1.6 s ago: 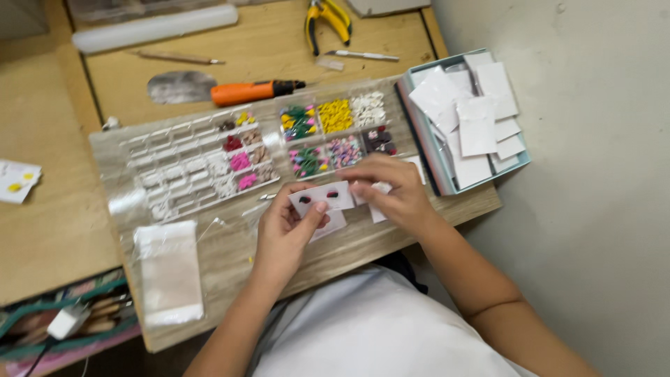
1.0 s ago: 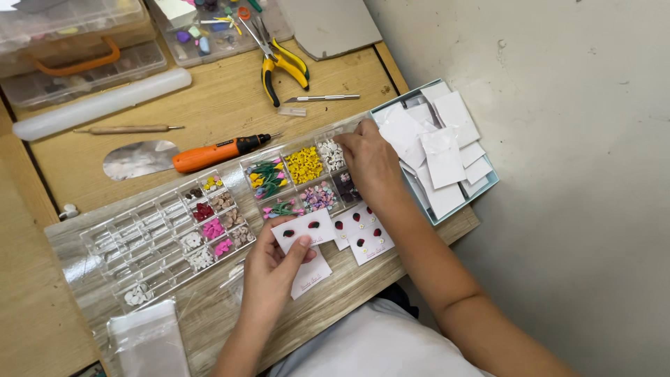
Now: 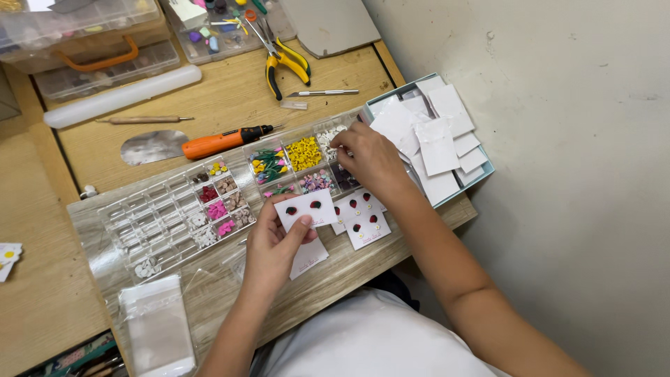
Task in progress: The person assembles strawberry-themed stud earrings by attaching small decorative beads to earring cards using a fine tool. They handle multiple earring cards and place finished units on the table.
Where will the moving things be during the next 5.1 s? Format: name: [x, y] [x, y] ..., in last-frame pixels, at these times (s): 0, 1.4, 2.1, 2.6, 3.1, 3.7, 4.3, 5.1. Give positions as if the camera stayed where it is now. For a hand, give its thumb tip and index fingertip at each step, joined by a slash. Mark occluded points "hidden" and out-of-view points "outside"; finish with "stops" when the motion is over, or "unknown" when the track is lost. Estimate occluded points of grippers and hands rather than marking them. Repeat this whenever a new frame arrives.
white earring card with two strawberry studs: [306, 212] [310, 151] [309, 238] [308, 242] [311, 229] [312, 226] stops
left hand: [308, 218]/[298, 197] [307, 159]/[290, 141] [303, 248]/[283, 215] [301, 248]/[290, 219] [298, 246]/[292, 218] [297, 247]/[294, 215] [298, 248]/[295, 216] [303, 248]/[301, 216]
right hand: [343, 150]/[337, 147] [346, 148]/[348, 139] [311, 232]/[311, 229] [317, 238]/[316, 237] [310, 248]/[312, 246] [308, 243]/[308, 243] [312, 243]/[311, 240] [315, 241]/[315, 235]

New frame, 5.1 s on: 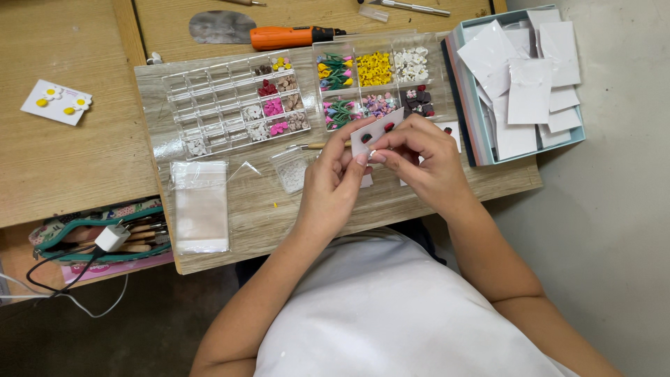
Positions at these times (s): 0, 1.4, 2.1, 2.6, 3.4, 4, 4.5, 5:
white earring card with two strawberry studs: [377, 136] [381, 136] [377, 138] [356, 136] [355, 150] [356, 150] [361, 151] [365, 150]
tiny white flower stud: [373, 153] [376, 153] [367, 152] [344, 146] [344, 160] [345, 160] [352, 164] [354, 164]
left hand: [358, 158]/[364, 122] [357, 157]/[369, 126] [358, 162]/[366, 126] [365, 156]/[342, 120] [369, 157]/[355, 142] [371, 157]/[359, 143] [372, 159]/[359, 144] [377, 162]/[363, 146]
right hand: [374, 151]/[375, 145] [376, 150]/[378, 148] [370, 151]/[381, 141] [396, 156]/[391, 143] [379, 160]/[379, 148] stops

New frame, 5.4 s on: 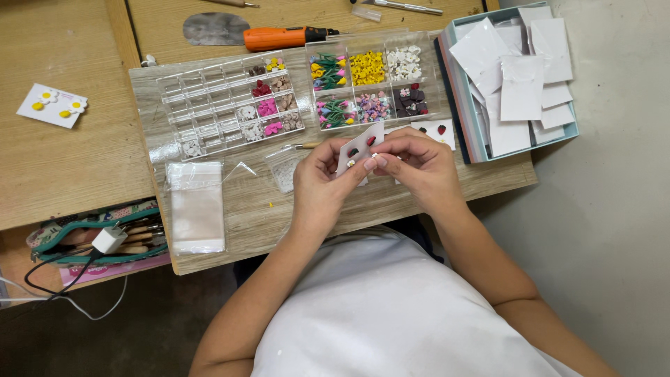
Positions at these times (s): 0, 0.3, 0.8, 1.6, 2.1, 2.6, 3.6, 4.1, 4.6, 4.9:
white earring card with two strawberry studs: [360, 149] [360, 148] [360, 149] [358, 149] [359, 150] [364, 153] [361, 142] [359, 143] [346, 153] [317, 154]
tiny white flower stud: [351, 163] [351, 163] [351, 163] [348, 162] [349, 162] [350, 166] [347, 150] [346, 151] [333, 163] [303, 163]
tiny white flower stud: [375, 156] [374, 156] [374, 156] [375, 155] [373, 156] [371, 155] [374, 146] [373, 148] [361, 155] hidden
left hand: [375, 160]/[361, 148] [375, 159]/[361, 146] [375, 159]/[363, 144] [372, 161]/[358, 145] [374, 160]/[361, 148] [373, 159]/[363, 148] [356, 160]/[353, 138] [356, 161]/[354, 145] [360, 163]/[346, 148] [333, 158]/[323, 154]
right hand: [374, 158]/[375, 151] [374, 158]/[375, 151] [374, 158]/[374, 151] [377, 154]/[378, 149] [375, 156]/[376, 149] [377, 155]/[392, 138] [372, 153]/[385, 141] [381, 151]/[390, 135] [376, 157]/[387, 138] [359, 156]/[361, 143]

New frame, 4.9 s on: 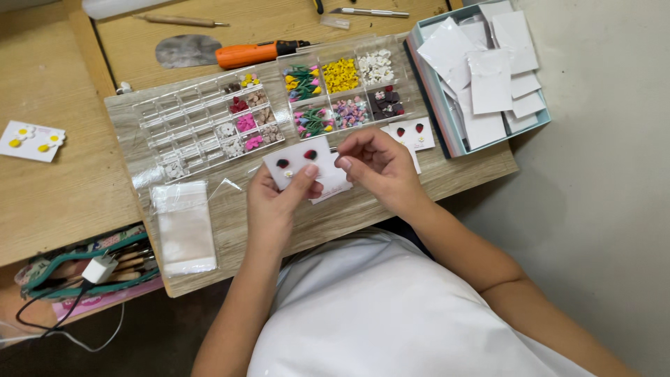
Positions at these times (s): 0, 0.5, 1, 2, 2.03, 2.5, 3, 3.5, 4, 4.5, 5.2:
white earring card with two strawberry studs: [299, 164] [210, 202] [215, 206] [229, 209] [225, 212] [257, 250] [257, 249] [264, 240] [264, 238] [244, 209] [225, 207]
tiny white flower stud: [287, 174] [202, 218] [209, 219] hidden hidden hidden hidden hidden hidden [233, 216] [233, 209]
tiny white flower stud: hidden hidden hidden hidden hidden hidden hidden hidden hidden [258, 207] [239, 208]
left hand: [315, 167]/[305, 163] [224, 201]/[217, 202] [228, 202]/[224, 204] [244, 209]/[238, 200] [247, 211]/[240, 202] [275, 244]/[268, 238] [275, 244]/[269, 238] [281, 240]/[272, 232] [281, 239]/[270, 233] [256, 212]/[245, 200] [215, 217]/[220, 205]
right hand: [340, 162]/[341, 149] [283, 184]/[279, 181] [272, 188]/[272, 186] [268, 189]/[269, 185] [268, 189]/[269, 186] [284, 219]/[285, 217] [284, 223]/[286, 223] [282, 227]/[285, 226] [279, 231]/[282, 230] [272, 201]/[271, 199] [274, 191]/[278, 191]

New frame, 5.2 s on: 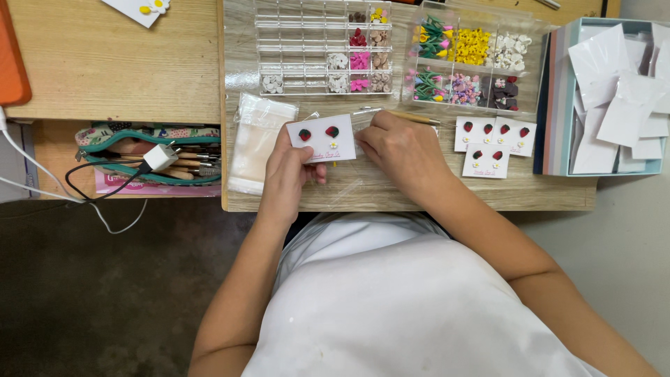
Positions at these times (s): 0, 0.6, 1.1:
white earring card with two strawberry studs: [321, 139] [339, 135] [338, 137]
tiny white flower stud: [334, 146] [350, 142] [350, 142]
left hand: [309, 146]/[315, 136] [325, 142]/[325, 137] [325, 141]/[324, 136]
right hand: [363, 141]/[367, 142] [370, 153]/[374, 143] [366, 150]/[378, 147]

